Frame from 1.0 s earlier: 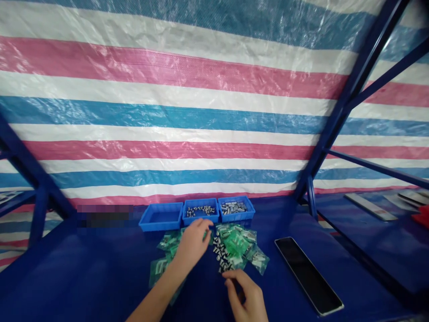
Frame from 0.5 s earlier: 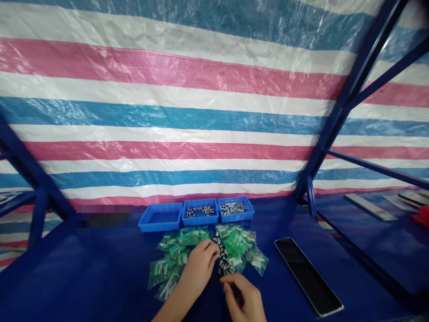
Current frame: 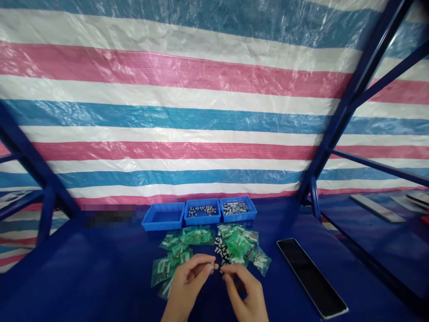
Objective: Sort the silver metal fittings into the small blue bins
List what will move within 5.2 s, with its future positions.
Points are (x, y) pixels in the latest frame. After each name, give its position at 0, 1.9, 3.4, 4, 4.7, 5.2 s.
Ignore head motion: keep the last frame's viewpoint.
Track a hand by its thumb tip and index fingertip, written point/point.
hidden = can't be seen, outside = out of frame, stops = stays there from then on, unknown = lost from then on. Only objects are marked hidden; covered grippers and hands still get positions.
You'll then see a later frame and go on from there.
small silver metal fitting: hidden hidden (209, 268) (212, 272) (204, 208) hidden
left hand: (212, 265)/(216, 261) (205, 227)/(212, 225) (210, 272)/(205, 269) (213, 278)/(209, 273) (202, 211)/(206, 208) (219, 234)/(219, 235)
right hand: (227, 273)/(220, 272) (215, 290)/(209, 288) (216, 273)/(211, 273) (217, 273)/(212, 279) (218, 283)/(211, 284) (223, 279)/(215, 281)

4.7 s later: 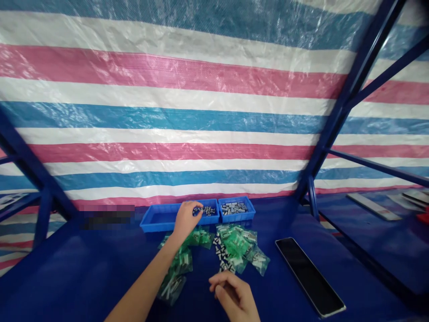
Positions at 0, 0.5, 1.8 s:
left hand: (200, 212)/(205, 209) (218, 234)/(218, 235) (212, 266)/(215, 269)
right hand: (217, 284)/(209, 285) (222, 280)/(214, 282) (221, 270)/(215, 273)

